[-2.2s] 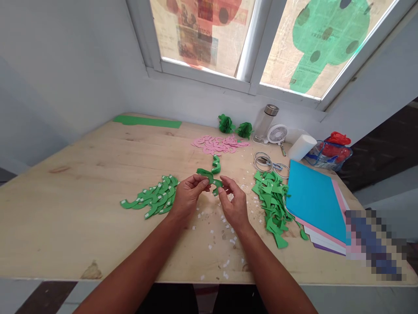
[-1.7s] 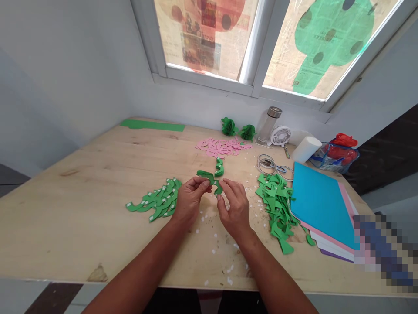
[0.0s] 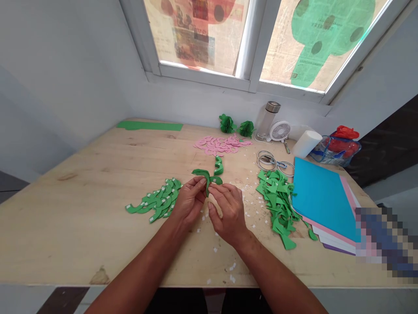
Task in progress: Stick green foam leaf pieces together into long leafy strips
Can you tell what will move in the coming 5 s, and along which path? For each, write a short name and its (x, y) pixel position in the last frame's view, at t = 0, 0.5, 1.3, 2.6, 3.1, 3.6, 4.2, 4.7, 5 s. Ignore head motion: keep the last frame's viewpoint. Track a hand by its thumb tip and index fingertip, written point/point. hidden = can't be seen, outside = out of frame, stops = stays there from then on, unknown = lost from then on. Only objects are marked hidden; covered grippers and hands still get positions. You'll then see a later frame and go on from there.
curved green leaf strip: (208, 177) (211, 179) (214, 183) (213, 181) (213, 181) (212, 180) (216, 183) stops
left hand: (208, 182)/(204, 180) (211, 184)/(209, 183) (216, 188)/(215, 186) (214, 186)/(214, 184) (214, 186)/(213, 185) (211, 184)/(209, 182) (216, 187)/(214, 186) stops
right hand: (211, 204)/(207, 189) (224, 194)/(219, 189) (224, 193)/(224, 194) (227, 194)/(224, 193) (228, 192)/(225, 194) (234, 186)/(235, 180) (224, 189)/(221, 185) (225, 189)/(221, 186) (225, 188)/(221, 190)

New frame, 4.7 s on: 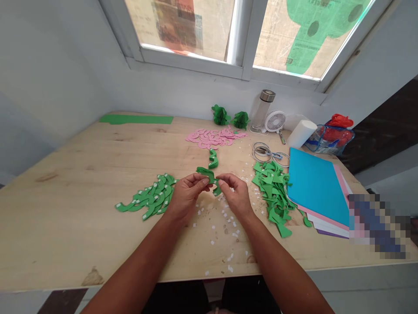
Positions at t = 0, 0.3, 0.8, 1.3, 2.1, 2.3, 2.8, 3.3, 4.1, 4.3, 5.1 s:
curved green leaf strip: (210, 176) (211, 176) (212, 178) (213, 179) (211, 180) (209, 178) (209, 178) (213, 177) (221, 176) (221, 176) (217, 182)
left hand: (211, 182)/(208, 181) (212, 182)/(209, 182) (212, 182)/(209, 182) (211, 181)/(209, 181) (218, 186)/(210, 188) (216, 184)/(208, 186) (215, 184)/(209, 186) (210, 178)/(208, 177) (221, 188)/(219, 187) (219, 188)/(218, 188) (213, 186)/(221, 180)
right hand: (219, 182)/(215, 180) (220, 181)/(215, 184) (220, 181)/(216, 185) (219, 181)/(217, 185) (218, 182)/(214, 186) (215, 184)/(215, 186) (215, 184)/(215, 187) (217, 183)/(217, 186) (222, 179)/(223, 181) (222, 179)/(223, 181) (217, 187)/(215, 190)

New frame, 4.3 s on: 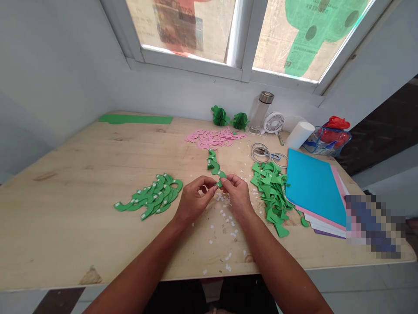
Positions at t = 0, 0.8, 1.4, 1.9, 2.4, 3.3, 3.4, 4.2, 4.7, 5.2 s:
curved green leaf strip: (219, 176) (215, 182) (215, 181) (216, 181) (216, 180) (215, 180) (215, 180) (211, 177) (213, 177) (214, 176)
left hand: (217, 188)/(217, 188) (212, 186)/(220, 180) (213, 184)/(215, 176) (212, 184)/(215, 175) (214, 186)/(218, 176) (215, 186)/(218, 176) (215, 186)/(217, 176) (213, 184)/(210, 168) (214, 186)/(214, 174) (214, 187)/(214, 178)
right hand: (221, 179)/(222, 181) (216, 187)/(214, 190) (222, 177)/(217, 184) (219, 180)/(216, 185) (222, 177)/(219, 184) (221, 177)/(219, 186) stops

